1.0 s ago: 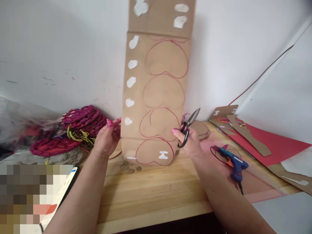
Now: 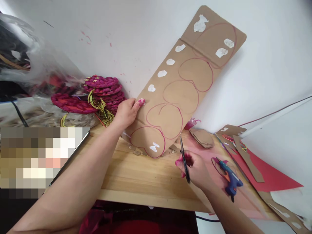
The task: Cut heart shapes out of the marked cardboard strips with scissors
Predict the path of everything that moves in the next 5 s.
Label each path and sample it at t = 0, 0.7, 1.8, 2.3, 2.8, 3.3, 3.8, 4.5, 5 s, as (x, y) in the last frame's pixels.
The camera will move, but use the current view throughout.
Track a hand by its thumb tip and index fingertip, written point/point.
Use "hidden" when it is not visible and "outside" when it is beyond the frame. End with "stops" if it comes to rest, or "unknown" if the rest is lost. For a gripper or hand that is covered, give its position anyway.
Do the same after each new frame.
cardboard strip with heart outlines: (181, 86) (185, 88) (185, 87) (188, 91) (190, 90) stops
black scissors: (184, 160) (191, 169) (190, 166) (190, 168) (190, 169) (192, 170) (194, 174) (191, 180) (190, 175)
left hand: (143, 100)/(136, 110) (145, 100)/(137, 111) (147, 101)/(138, 112) (149, 102)/(140, 113) (150, 103)/(143, 115) (155, 112)/(152, 112) (155, 111)/(150, 111) (158, 113)/(153, 113) (158, 114)/(154, 113)
right hand: (173, 161)/(181, 162) (180, 168)/(192, 170) (180, 168)/(193, 173) (177, 166)/(193, 172) (176, 168)/(193, 174) (178, 168)/(196, 179) (182, 174)/(197, 185) (178, 177)/(190, 188) (176, 173)/(190, 181)

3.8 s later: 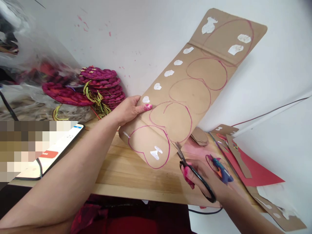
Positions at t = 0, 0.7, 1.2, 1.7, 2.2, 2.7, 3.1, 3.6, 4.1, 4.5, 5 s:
cardboard strip with heart outlines: (191, 86) (192, 87) (192, 88) (192, 89) (193, 94) (194, 95) (194, 95) (195, 96) (195, 95) (195, 95) (194, 99)
black scissors: (190, 169) (186, 175) (185, 170) (184, 170) (183, 166) (185, 167) (186, 165) stops
left hand: (154, 106)/(148, 106) (157, 109)/(151, 109) (157, 110)/(152, 109) (156, 110)/(151, 109) (159, 112)/(152, 111) (160, 112)/(154, 112) (161, 113)/(154, 112) stops
right hand: (179, 169)/(192, 179) (174, 172)/(185, 182) (172, 168)/(185, 176) (174, 168)/(184, 177) (171, 164)/(184, 172) (173, 165)/(186, 174) (172, 164)/(185, 174) (175, 161)/(189, 173) (175, 161)/(188, 173) (173, 160)/(190, 173) (174, 160)/(188, 171)

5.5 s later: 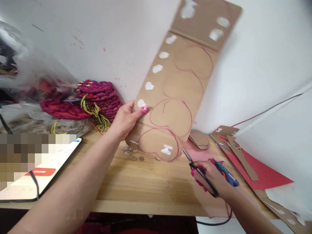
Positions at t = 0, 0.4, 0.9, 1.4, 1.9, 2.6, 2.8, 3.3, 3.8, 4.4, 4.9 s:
cardboard strip with heart outlines: (179, 78) (142, 67) (137, 67) (149, 71) (149, 72) (150, 71) (150, 70) (146, 67) (152, 74) (152, 69) (154, 68)
black scissors: (199, 171) (202, 154) (200, 177) (195, 174) (197, 172) (197, 172) (195, 173) (197, 171) (195, 171) (194, 172) (195, 168)
left hand: (152, 108)/(148, 106) (159, 119)/(155, 108) (155, 113)/(148, 98) (160, 120)/(153, 102) (159, 120)/(154, 103) (160, 121)/(155, 104) (159, 121)/(155, 104) (159, 120)/(155, 105) (164, 131)/(160, 108) (163, 135)/(163, 116) (169, 139)/(166, 133)
right hand: (188, 172)/(199, 179) (194, 147)/(189, 158) (186, 179)/(195, 182) (182, 173)/(187, 174) (186, 170)/(194, 171) (184, 172)/(202, 174) (182, 174)/(199, 176) (183, 166)/(196, 177) (182, 167)/(198, 175) (182, 171)/(198, 177) (180, 166)/(196, 177)

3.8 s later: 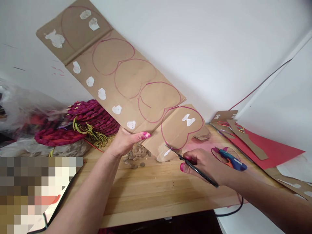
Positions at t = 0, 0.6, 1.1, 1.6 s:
left hand: (151, 134)/(144, 112) (151, 138)/(149, 119) (157, 141)/(154, 135) (157, 140)/(154, 132)
right hand: (178, 165)/(196, 168) (178, 168)/(196, 170) (174, 165)/(192, 172) (174, 167)/(189, 171)

